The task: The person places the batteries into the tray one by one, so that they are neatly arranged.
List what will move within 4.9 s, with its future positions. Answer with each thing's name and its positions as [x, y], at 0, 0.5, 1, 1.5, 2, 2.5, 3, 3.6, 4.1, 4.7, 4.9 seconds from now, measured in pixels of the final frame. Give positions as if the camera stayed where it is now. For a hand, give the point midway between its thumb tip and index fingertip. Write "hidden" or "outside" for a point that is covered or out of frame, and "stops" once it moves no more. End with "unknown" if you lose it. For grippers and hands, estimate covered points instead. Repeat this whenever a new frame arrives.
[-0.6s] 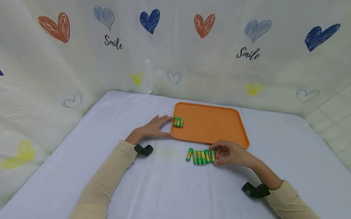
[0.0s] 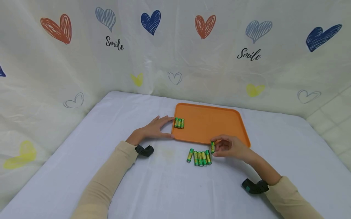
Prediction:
green and yellow battery: [213, 147] [209, 140] [203, 134] [197, 128] [192, 125] [187, 123] stops
right hand: [217, 149] [214, 141] [206, 135] [202, 128] [196, 124] [191, 122] [188, 122] [189, 122] [192, 123] stops

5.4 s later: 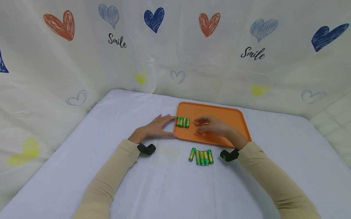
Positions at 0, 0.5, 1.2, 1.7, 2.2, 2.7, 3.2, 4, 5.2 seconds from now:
green and yellow battery: [211, 156] [211, 156] [211, 156] [211, 156] [211, 156] [210, 156] [210, 154] [206, 143] [192, 124]
right hand: [200, 125] [207, 129] [214, 140] [217, 153] [215, 157] [215, 158] [215, 156] [212, 143] [197, 124]

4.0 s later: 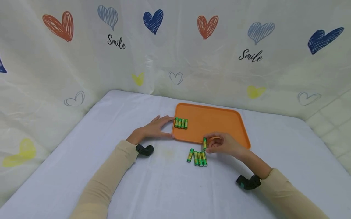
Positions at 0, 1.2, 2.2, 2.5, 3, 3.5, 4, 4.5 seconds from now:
green and yellow battery: [205, 144] [191, 125] stops
right hand: [210, 144] [195, 125] [193, 123] [195, 123] [196, 125] [199, 130] [200, 139] [206, 149]

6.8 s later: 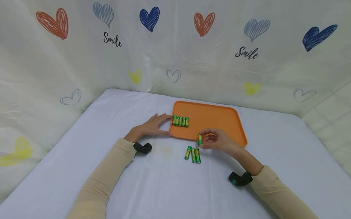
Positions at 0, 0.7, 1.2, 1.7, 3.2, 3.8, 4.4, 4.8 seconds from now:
green and yellow battery: [200, 140] [195, 129] [192, 124] stops
right hand: [205, 140] [200, 129] [197, 124] [195, 121] [198, 126] [201, 134] [202, 145] [202, 153]

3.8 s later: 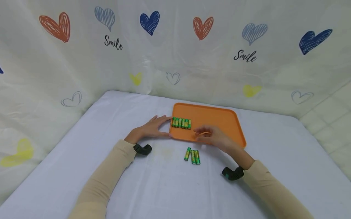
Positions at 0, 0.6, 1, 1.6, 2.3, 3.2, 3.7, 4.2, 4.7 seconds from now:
green and yellow battery: [197, 157] [197, 157] [197, 157] [197, 157] [197, 152] [198, 138] [198, 133] [197, 128] [194, 124]
right hand: [200, 135] [201, 146] [201, 154] [202, 158] [202, 152] [202, 139] [203, 133] [201, 128] [199, 124]

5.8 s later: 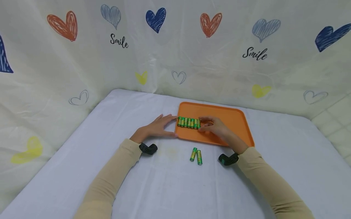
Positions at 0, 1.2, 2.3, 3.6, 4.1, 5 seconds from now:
green and yellow battery: [200, 157] [200, 157] [200, 157] [199, 157] [200, 156] [205, 144]
right hand: [204, 123] [206, 134] [207, 145] [205, 159] [205, 157] [210, 145]

